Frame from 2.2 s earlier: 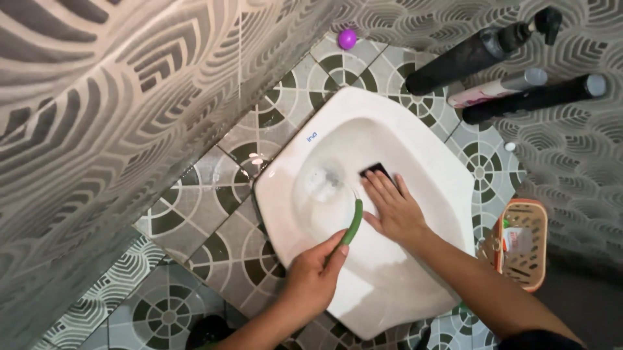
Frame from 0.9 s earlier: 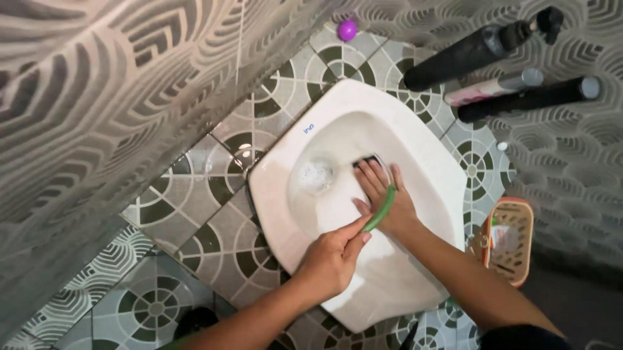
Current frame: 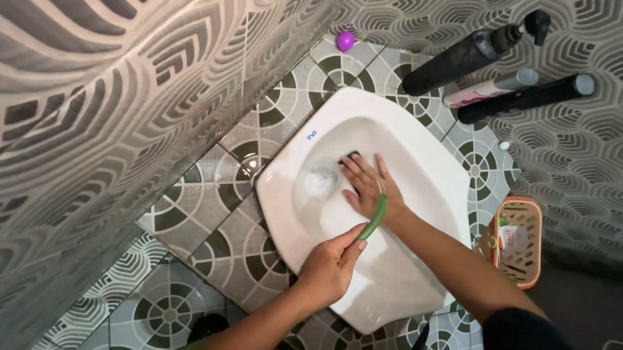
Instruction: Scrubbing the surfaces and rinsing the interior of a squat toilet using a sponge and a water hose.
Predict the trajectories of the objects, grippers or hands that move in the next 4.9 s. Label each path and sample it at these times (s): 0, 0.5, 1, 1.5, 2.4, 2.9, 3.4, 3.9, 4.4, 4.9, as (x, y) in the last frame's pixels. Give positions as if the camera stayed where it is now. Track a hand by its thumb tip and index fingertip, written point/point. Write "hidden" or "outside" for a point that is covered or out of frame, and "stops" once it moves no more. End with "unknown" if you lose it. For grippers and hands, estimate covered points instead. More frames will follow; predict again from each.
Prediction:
black scrubbing sponge: (352, 158) (384, 167) (413, 189) (410, 173) (410, 164) (419, 183) (402, 173) (384, 139) (371, 138) (377, 142)
green water hose: (375, 220) (385, 224) (391, 216) (392, 217) (404, 223) (398, 218) (392, 219) (387, 208) (391, 204) (390, 210)
left hand: (363, 245)/(367, 229) (371, 248)/(376, 232) (377, 239)/(382, 222) (376, 243)/(380, 227) (384, 248)/(391, 231) (381, 243)/(385, 226) (376, 246)/(380, 230) (372, 233)/(376, 216) (375, 231)/(379, 213) (376, 237)/(380, 218)
right hand: (347, 195)/(344, 166) (366, 205)/(373, 169) (397, 229)/(403, 194) (401, 210)/(400, 178) (394, 198)/(396, 165) (408, 218)/(411, 189) (392, 205)/(390, 175) (373, 180)/(373, 147) (359, 176)/(361, 143) (365, 182)/(368, 149)

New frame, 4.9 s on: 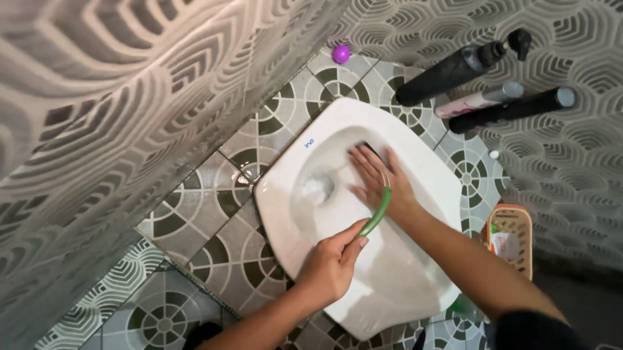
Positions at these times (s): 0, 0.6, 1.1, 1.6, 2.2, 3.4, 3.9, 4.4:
black scrubbing sponge: (365, 150) (368, 165) (385, 203) (358, 201) (352, 223) (333, 254) (346, 268) (356, 275)
green water hose: (378, 214) (373, 241) (377, 263) (359, 263) (358, 277) (313, 296) (311, 299) (317, 295)
left hand: (364, 240)/(369, 222) (360, 263)/(364, 251) (364, 284)/(367, 272) (349, 287)/(354, 274) (346, 299)/(351, 286) (297, 313)/(302, 301) (295, 315)/(299, 303) (300, 311)/(304, 301)
right hand: (355, 189)/(356, 157) (351, 203)/(355, 168) (372, 240)/(378, 206) (349, 235)/(350, 203) (354, 252)/(352, 222) (346, 269)/(329, 245) (348, 299)/(338, 257) (343, 327)/(346, 283)

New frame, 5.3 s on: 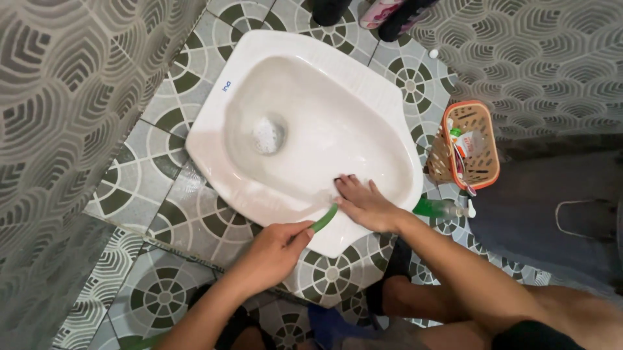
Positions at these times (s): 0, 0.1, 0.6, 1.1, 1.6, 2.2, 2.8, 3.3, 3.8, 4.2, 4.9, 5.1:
black scrubbing sponge: (345, 180) (349, 161) (337, 144) (363, 150) (328, 235) (350, 190) (333, 191) (365, 205) (381, 231) (372, 250) (372, 259) (379, 253)
green water hose: (324, 219) (322, 216) (327, 201) (344, 202) (316, 239) (311, 239) (324, 231) (329, 253) (330, 247) (356, 295) (363, 303) (366, 303)
left hand: (310, 233)/(314, 226) (309, 232)/(314, 225) (314, 223)/(317, 212) (333, 225)/(331, 212) (308, 258)/(306, 251) (302, 258)/(301, 250) (317, 251)/(316, 239) (321, 274)/(322, 262) (326, 270)/(323, 255) (356, 319)/(348, 303) (364, 325)/(358, 310) (367, 326)/(363, 311)
right hand: (338, 198)/(341, 175) (333, 191)/(336, 168) (327, 179)/(329, 150) (344, 193)/(345, 153) (331, 251)/(322, 222) (361, 197)/(350, 187) (347, 198)/(334, 190) (372, 220)/(368, 202) (373, 243)/(387, 220) (363, 268)/(366, 246) (370, 277)/(374, 258) (371, 271)/(376, 253)

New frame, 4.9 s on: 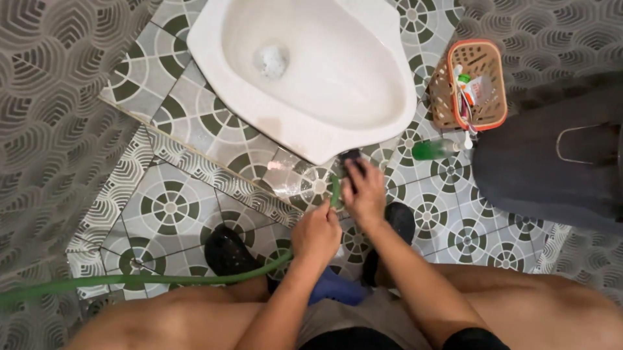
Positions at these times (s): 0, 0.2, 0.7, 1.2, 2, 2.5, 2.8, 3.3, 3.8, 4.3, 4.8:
black scrubbing sponge: (350, 160) (358, 156) (339, 161) (357, 154) (350, 156) (361, 157) (344, 158) (374, 152) (390, 146) (384, 148) (393, 147)
green water hose: (335, 192) (337, 190) (339, 188) (344, 190) (345, 188) (347, 188) (350, 185) (359, 187) (369, 186) (373, 188) (377, 190)
left hand: (333, 209)/(331, 201) (334, 207)/(334, 199) (336, 206)/(336, 196) (341, 207)/(341, 197) (343, 207)/(345, 197) (345, 207)/(345, 197) (348, 204)/(347, 191) (356, 204)/(355, 195) (363, 206)/(365, 195) stops
right hand: (348, 179)/(352, 159) (349, 174)/(355, 155) (338, 184)/(339, 162) (348, 177)/(351, 157) (345, 178)/(345, 159) (351, 177)/(353, 155) (344, 181)/(343, 160) (366, 173)/(369, 153) (383, 166)/(384, 147) (381, 169)/(382, 149) (387, 165)/(389, 147)

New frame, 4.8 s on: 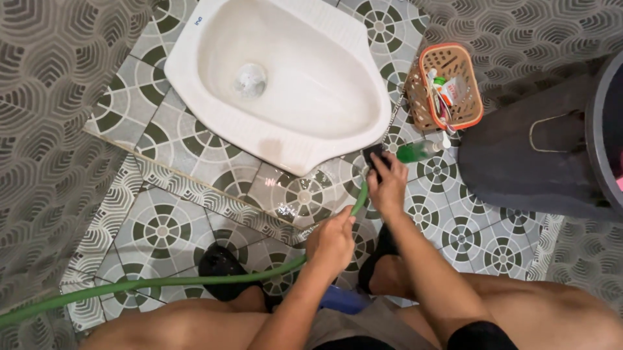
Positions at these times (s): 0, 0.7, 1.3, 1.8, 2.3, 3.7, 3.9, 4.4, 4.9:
black scrubbing sponge: (375, 157) (370, 163) (364, 166) (321, 187) (272, 180) (244, 158) (204, 148) (215, 152) (203, 148)
green water hose: (360, 200) (357, 200) (354, 212) (338, 208) (272, 201) (212, 180) (212, 176) (205, 172) (195, 164)
left hand: (351, 220)/(349, 207) (348, 220)/(349, 206) (349, 232)/(347, 220) (335, 228)/(337, 219) (271, 220)/(274, 210) (218, 196)/(222, 191) (219, 193)/(206, 175) (212, 190)/(213, 181) (202, 182)/(201, 171)
right hand: (370, 175)/(371, 157) (363, 182)/(365, 163) (361, 188)/(358, 169) (330, 210)/(321, 192) (282, 208)/(271, 187) (252, 192)/(246, 168) (216, 185)/(204, 151) (228, 192)/(216, 159) (212, 191)/(198, 156)

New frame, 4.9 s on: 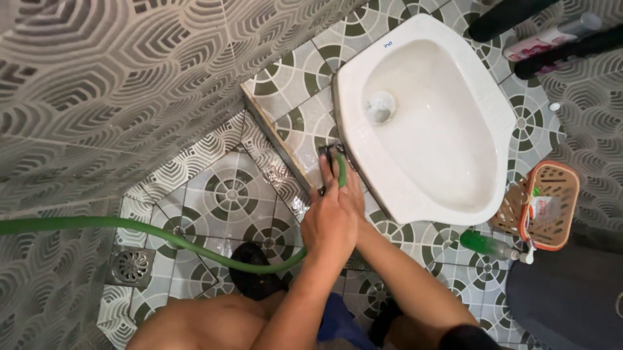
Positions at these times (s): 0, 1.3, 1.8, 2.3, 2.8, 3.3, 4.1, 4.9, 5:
black scrubbing sponge: (331, 153) (326, 81) (332, 147) (309, 126) (277, 81) (287, 77) (297, 121) (359, 194) (366, 203)
green water hose: (342, 171) (335, 159) (334, 164) (336, 163) (317, 153) (311, 150) (316, 154) (349, 191) (349, 193)
left hand: (344, 192)/(339, 178) (340, 179)/(334, 167) (340, 185)/(331, 163) (343, 183)/(336, 172) (325, 173)/(320, 163) (319, 170)/(315, 158) (325, 176)/(320, 162) (352, 209)/(348, 207) (353, 210)/(349, 209)
right hand: (316, 192)/(323, 158) (297, 115)/(317, 81) (312, 189)/(323, 154) (304, 164)/(303, 129) (271, 122)/(275, 87) (279, 121)/(274, 82) (306, 154)/(298, 128) (346, 241)/(350, 207) (355, 246)/(357, 212)

